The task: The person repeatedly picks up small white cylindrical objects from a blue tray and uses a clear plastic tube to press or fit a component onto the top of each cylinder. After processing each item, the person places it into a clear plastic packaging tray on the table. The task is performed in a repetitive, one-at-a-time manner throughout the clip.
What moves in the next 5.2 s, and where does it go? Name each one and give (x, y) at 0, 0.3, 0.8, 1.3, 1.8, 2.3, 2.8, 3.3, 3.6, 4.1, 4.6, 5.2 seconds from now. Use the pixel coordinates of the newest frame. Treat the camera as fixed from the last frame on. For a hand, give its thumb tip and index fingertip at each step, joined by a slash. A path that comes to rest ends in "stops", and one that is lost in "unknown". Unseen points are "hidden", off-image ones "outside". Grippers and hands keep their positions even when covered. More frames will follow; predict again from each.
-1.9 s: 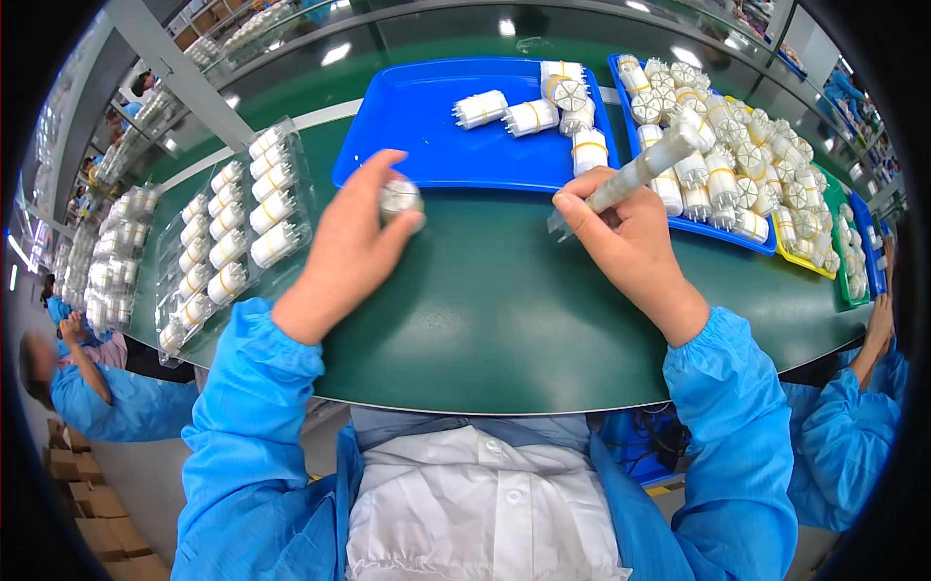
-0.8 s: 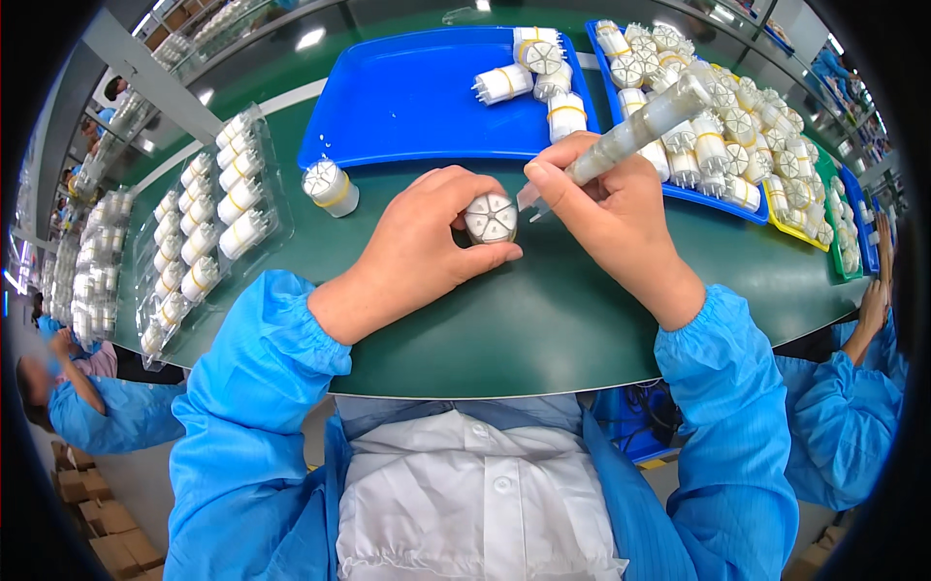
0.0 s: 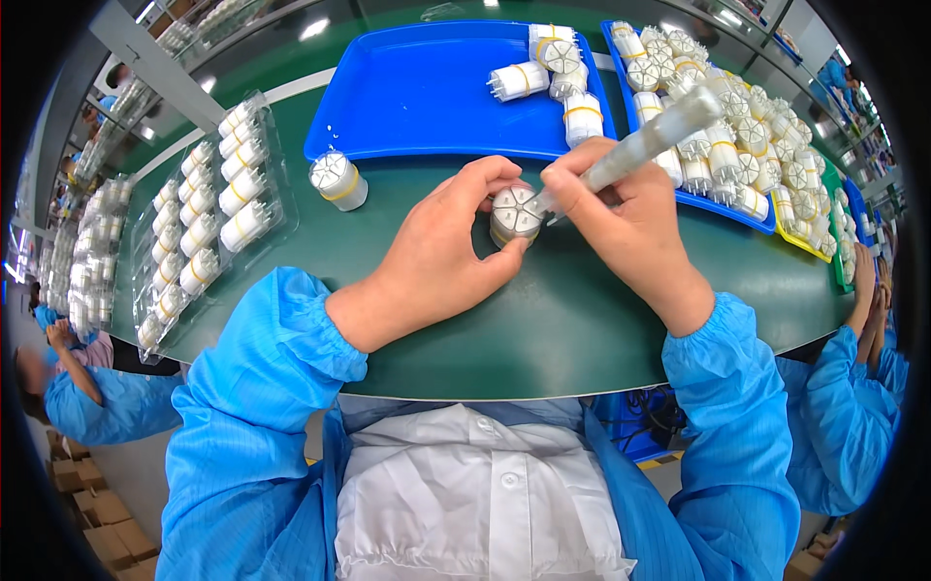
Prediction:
clear plastic tube tool: (628, 154) (627, 160) (628, 170) (627, 165) (630, 158) (625, 172) (603, 176) (609, 181) (606, 180) (590, 200) (566, 195) (631, 154)
white banded cylinder: (339, 180) (339, 180) (339, 180) (339, 180) (339, 180) (339, 180) (332, 175) (125, 258) (131, 274) hidden hidden (140, 278)
white banded cylinder: (515, 215) (517, 215) (519, 213) (518, 215) (521, 216) (322, 261) (188, 280) (125, 292) hidden hidden hidden (143, 304)
white banded cylinder: (518, 80) (518, 80) (518, 80) (518, 80) (518, 80) (518, 80) (518, 80) (518, 80) (518, 80) (518, 80) (523, 78) (504, 218)
left hand: (526, 243)/(519, 177) (522, 240)/(518, 172) (513, 237)/(518, 173) (513, 235)/(517, 165) (528, 244)/(529, 165) (353, 272)/(336, 210) (356, 188)/(329, 146) (138, 243)/(121, 240) (145, 265)/(130, 267) (135, 216)/(133, 218) (519, 95)/(499, 67) (514, 252)/(509, 186)
right hand: (549, 179)/(554, 182) (549, 178)/(553, 178) (545, 182)/(554, 176) (544, 187)/(550, 181) (546, 183)/(551, 182) (554, 184)/(559, 188) (544, 189)/(554, 191) (553, 194)/(563, 200) (557, 192)/(566, 198) (535, 213)/(545, 216) (519, 220)/(539, 215) (545, 177)/(549, 182)

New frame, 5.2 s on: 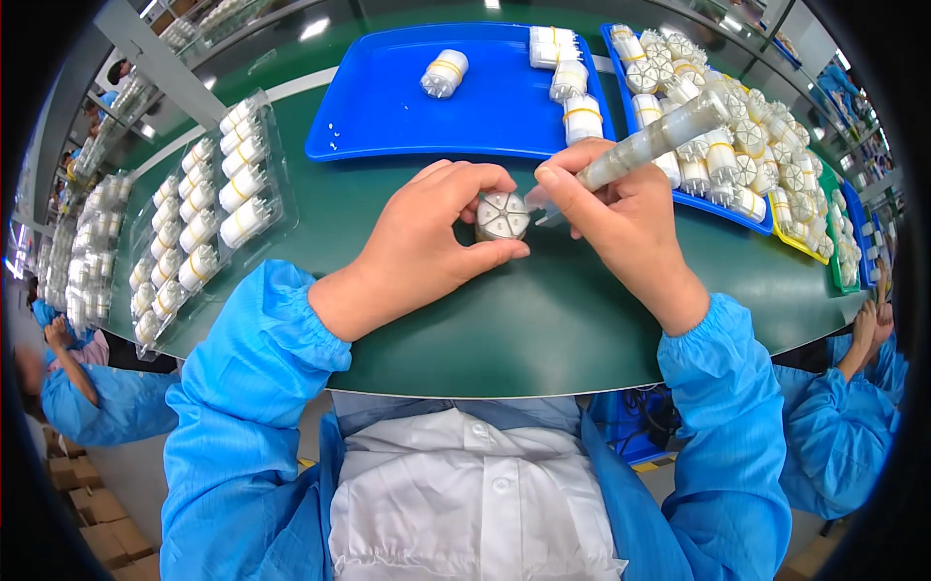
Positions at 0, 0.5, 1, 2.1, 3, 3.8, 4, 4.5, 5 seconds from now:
clear plastic tube tool: (628, 154) (628, 178) (630, 162) (628, 159) (622, 171) (622, 164) (650, 157) (636, 156) (648, 151)
white banded cylinder: (502, 218) (500, 221) (504, 218) (509, 219) (504, 220) (346, 180) stops
white banded cylinder: (444, 73) (444, 73) (444, 73) (444, 73) (444, 73) (383, 58) (436, 67) (522, 223) (524, 218)
left hand: (512, 252)/(507, 185) (521, 255)/(506, 193) (515, 245)/(508, 183) (520, 247)/(514, 168) (511, 248)/(512, 164) (392, 66)/(376, 46) (439, 79)/(434, 43) (534, 259)/(534, 195) (522, 244)/(524, 159)
right hand: (542, 177)/(546, 182) (535, 199)/(547, 195) (542, 185)/(548, 188) (547, 177)/(552, 180) (551, 177)/(553, 180) (549, 174)/(557, 178) (572, 160)/(576, 166) (554, 179)/(563, 183) (564, 166)/(570, 176)

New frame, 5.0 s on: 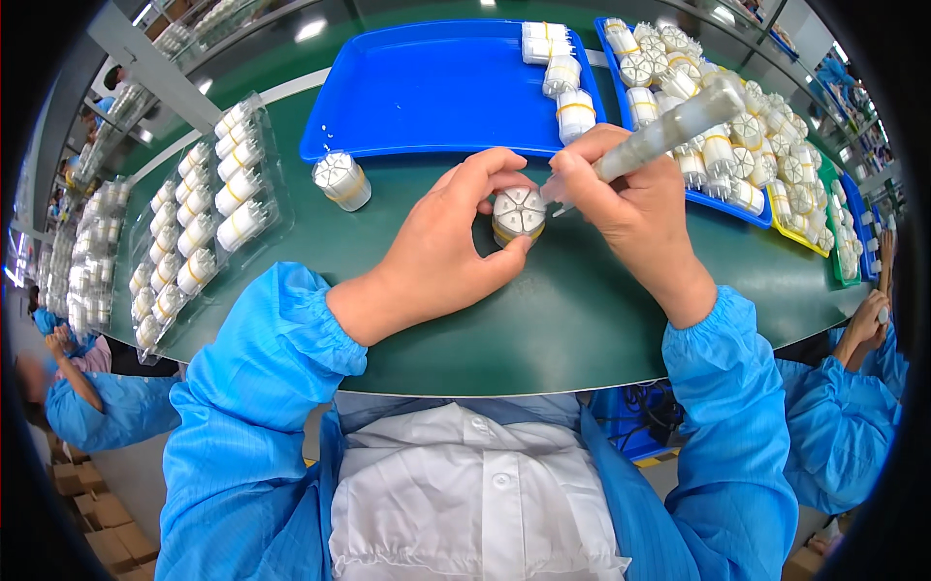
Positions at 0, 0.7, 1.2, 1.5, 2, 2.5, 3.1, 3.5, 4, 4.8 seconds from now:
clear plastic tube tool: (643, 145) (632, 149) (643, 146) (624, 161) (624, 157) (624, 151) (608, 166) (600, 178) (611, 171) (607, 167)
white banded cylinder: (342, 180) (342, 180) (342, 180) (342, 180) (342, 180) (342, 180) (342, 180) (354, 171) (152, 184) (137, 235)
white banded cylinder: (518, 215) (519, 209) (516, 207) (517, 207) (522, 207) (426, 242) (365, 264) (230, 228) (162, 210) (139, 257)
left hand: (518, 241)/(518, 156) (514, 235)/(519, 155) (516, 234)/(517, 152) (516, 226)/(521, 147) (524, 231)/(527, 146) (403, 246)/(413, 173) (338, 280)/(346, 178) (364, 190)/(335, 134) (151, 175)/(139, 171) (94, 260)/(107, 256)
right hand: (558, 162)/(565, 172) (554, 165)/(563, 170) (560, 159)/(563, 167) (546, 171)/(553, 176) (549, 172)/(555, 172) (552, 167)/(557, 170) (541, 185)/(553, 195) (543, 190)/(557, 197) (559, 183)/(572, 194) (563, 180)/(574, 189)

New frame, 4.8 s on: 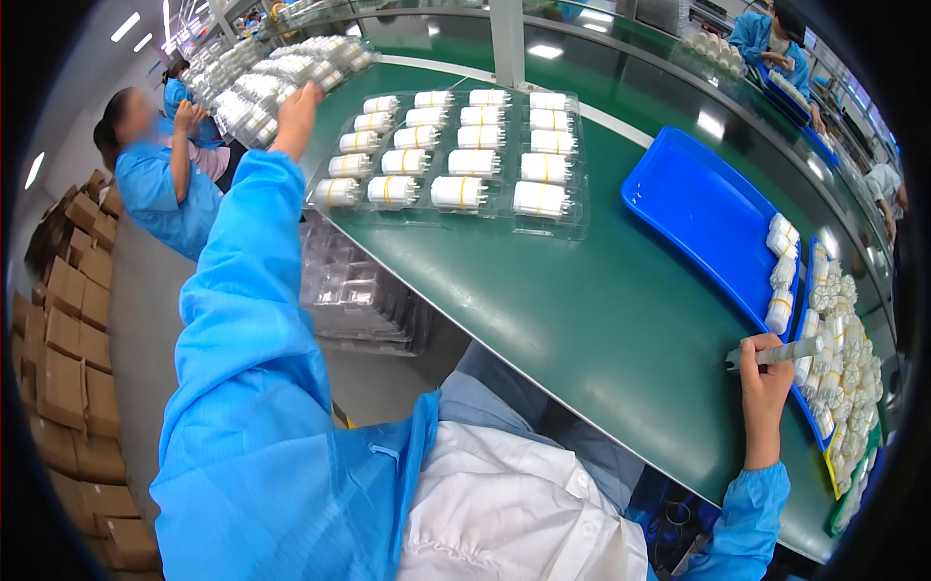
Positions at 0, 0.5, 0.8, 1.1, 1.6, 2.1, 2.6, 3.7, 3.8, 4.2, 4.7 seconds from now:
clear plastic tube tool: (775, 353) (779, 342) (789, 343) (788, 339) (788, 334) (790, 349) (786, 343) (465, 367) (455, 349) (448, 344) (387, 387)
clear plastic packaging tray: hidden (334, 268) (337, 267) (332, 268) (331, 273) (341, 266) (336, 263) (334, 297) (334, 309) (379, 337) (380, 352)
clear plastic packaging tray: hidden hidden hidden hidden hidden hidden hidden (332, 304) (331, 317) (377, 343) (376, 362)
left hand: (307, 83)/(319, 92) (337, 288)/(331, 264) (356, 303)/(354, 299) (343, 294)/(343, 291) (386, 275)/(369, 275) (384, 263)/(378, 267) (349, 241)/(356, 241) (360, 297)/(362, 301) (363, 311)/(367, 315) (415, 376)/(413, 346) (395, 451)/(376, 393)
right hand: (747, 344)/(748, 354) (754, 335)/(751, 344) (762, 332)/(757, 342) (763, 329)/(758, 339) (764, 324)/(759, 332) (767, 338)/(760, 348) (762, 333)/(757, 342) (449, 405)/(444, 390) (434, 368)/(431, 358) (435, 356)/(433, 361) (381, 425)/(390, 426)

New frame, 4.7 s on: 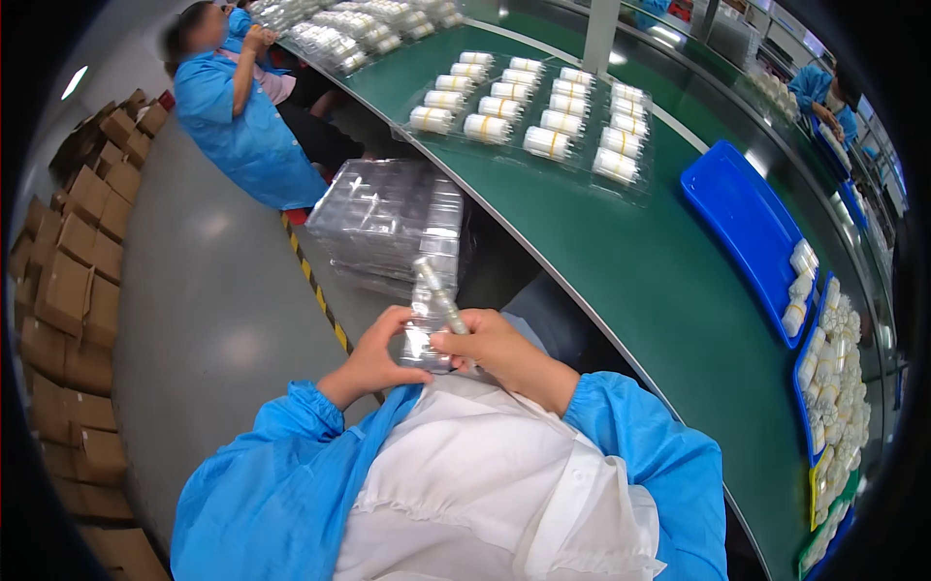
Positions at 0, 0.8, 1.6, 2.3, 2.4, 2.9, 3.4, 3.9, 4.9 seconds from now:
clear plastic tube tool: (444, 304) (489, 309) (503, 294) (526, 305) (523, 304) (551, 319) (548, 324) (549, 325) (697, 437)
clear plastic packaging tray: (435, 276) (510, 101) (519, 115) stops
clear plastic packaging tray: (435, 280) (443, 307) (469, 298) (479, 315) (466, 306) (456, 311) (395, 318) (362, 217) (499, 220)
left hand: (429, 376)/(422, 314) (623, 179)/(621, 123) (449, 377)/(441, 318) (430, 343)/(445, 320) (413, 323)/(432, 309) (374, 316)/(364, 283) (367, 321)/(374, 282) (364, 221)/(380, 194) (528, 394)/(527, 383)
right hand: (431, 339)/(435, 345) (474, 340)/(479, 354) (487, 307)/(486, 317) (509, 293)/(509, 312) (504, 301)/(504, 319) (538, 300)/(547, 326) (542, 301)/(532, 320) (541, 308)/(531, 323) (659, 384)/(672, 377)

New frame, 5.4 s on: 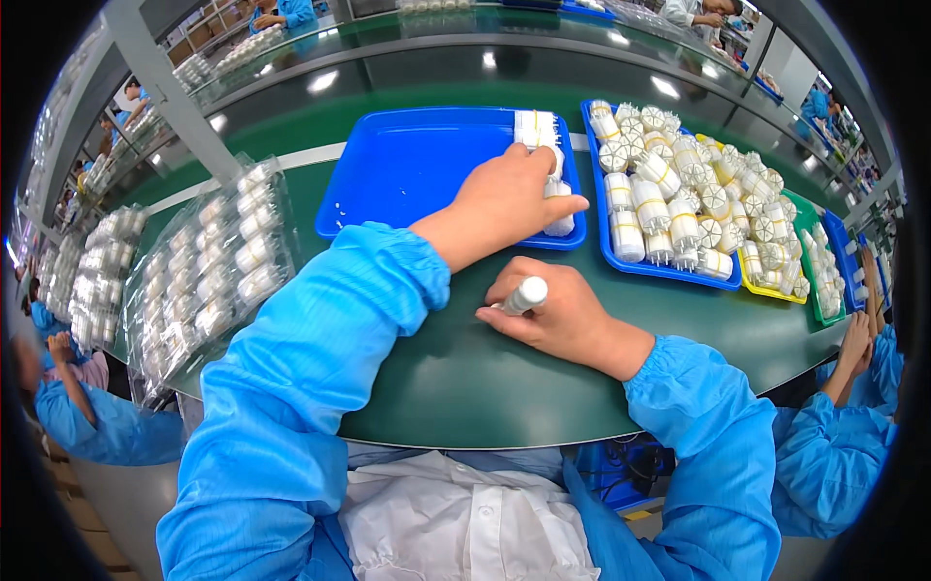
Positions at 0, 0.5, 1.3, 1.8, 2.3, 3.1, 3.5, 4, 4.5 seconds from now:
clear plastic tube tool: (521, 298) (527, 272) (549, 280) (550, 276) (548, 273) (549, 276) (552, 250) (579, 215) (581, 224)
white banded cylinder: (559, 209) (514, 230) (417, 279) hidden hidden hidden (462, 279) (488, 281) (486, 278)
left hand: (568, 208)/(543, 171) (436, 236)/(471, 196) (397, 290)/(416, 255) (221, 325)/(214, 295) (224, 330)/(229, 294) (220, 296)/(212, 252) (463, 301)/(469, 241) (495, 312)/(496, 256) (494, 301)/(483, 240)
right hand: (484, 316)/(497, 298) (486, 308)/(504, 293) (501, 316)/(506, 297) (503, 308)/(508, 297) (502, 307)/(508, 297) (501, 305)/(507, 294) (504, 278)/(516, 268) (517, 238)/(520, 242) (510, 250)/(520, 245)

